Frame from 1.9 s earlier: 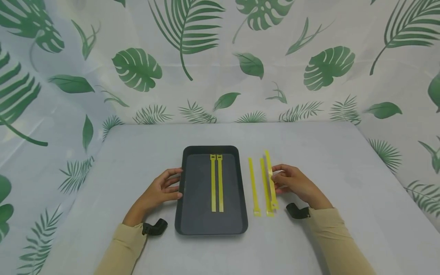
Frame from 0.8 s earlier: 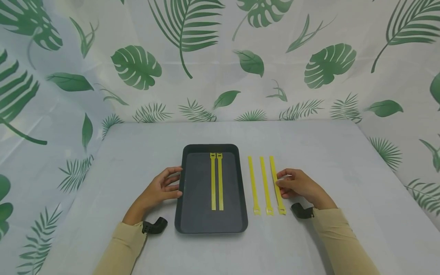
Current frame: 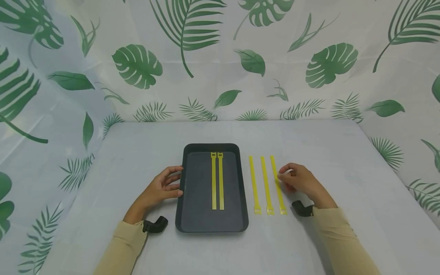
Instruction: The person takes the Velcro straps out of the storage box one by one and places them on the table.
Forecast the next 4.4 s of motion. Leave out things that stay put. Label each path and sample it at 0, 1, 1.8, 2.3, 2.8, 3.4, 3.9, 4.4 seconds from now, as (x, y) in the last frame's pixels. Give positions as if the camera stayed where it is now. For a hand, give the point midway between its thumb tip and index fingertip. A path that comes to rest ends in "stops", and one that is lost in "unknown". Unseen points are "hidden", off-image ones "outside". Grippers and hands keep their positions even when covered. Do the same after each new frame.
right hand: (285, 176) (267, 167) (252, 165) (244, 163) (235, 163) (224, 165) (220, 167) (217, 170)

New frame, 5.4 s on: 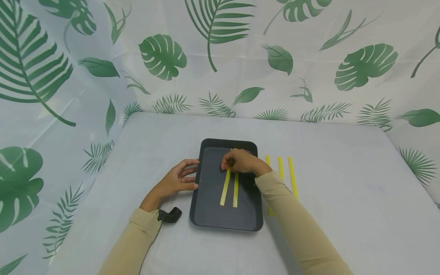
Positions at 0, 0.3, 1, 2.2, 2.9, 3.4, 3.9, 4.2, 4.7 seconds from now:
yellow Velcro strap: (228, 178) (227, 177) (221, 160) (230, 158) (242, 162) (254, 165) (266, 169) (272, 173) (285, 179)
right hand: (235, 170) (235, 170) (231, 159) (237, 160) (249, 157) (261, 162) (273, 166) (279, 169) (293, 173)

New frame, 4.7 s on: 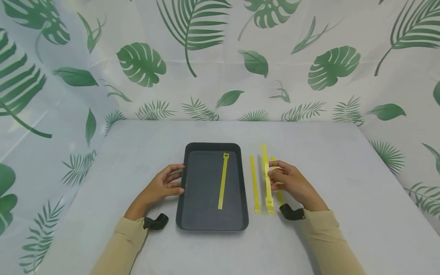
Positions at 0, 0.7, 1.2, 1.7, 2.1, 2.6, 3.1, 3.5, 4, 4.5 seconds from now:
yellow Velcro strap: (267, 176) (279, 178) (286, 180) (290, 182) (288, 184) stops
right hand: (274, 171) (286, 174) (292, 175) (295, 179) (294, 181) (296, 182) (295, 178) (287, 174) (275, 171) (264, 168)

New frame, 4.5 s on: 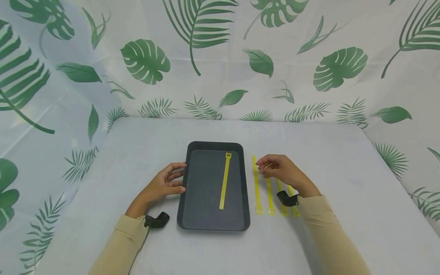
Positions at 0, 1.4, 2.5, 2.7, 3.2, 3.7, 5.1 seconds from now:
yellow Velcro strap: (225, 180) (225, 180) (225, 180) (225, 180) (225, 181) (224, 181) (223, 168)
right hand: (266, 169) (244, 164) (229, 169) (230, 170) (231, 172) (231, 173) (233, 170)

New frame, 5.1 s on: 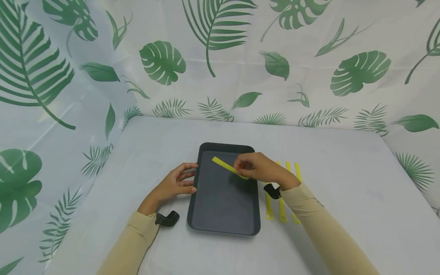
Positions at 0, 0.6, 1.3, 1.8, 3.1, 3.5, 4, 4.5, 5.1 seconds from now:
yellow Velcro strap: (234, 170) (237, 171) (245, 176) (255, 179) (279, 187) (287, 188) (297, 191) (308, 192) (314, 195)
right hand: (244, 173) (245, 170) (252, 173) (262, 177) (286, 183) (294, 184) (303, 185) (314, 186) (320, 190)

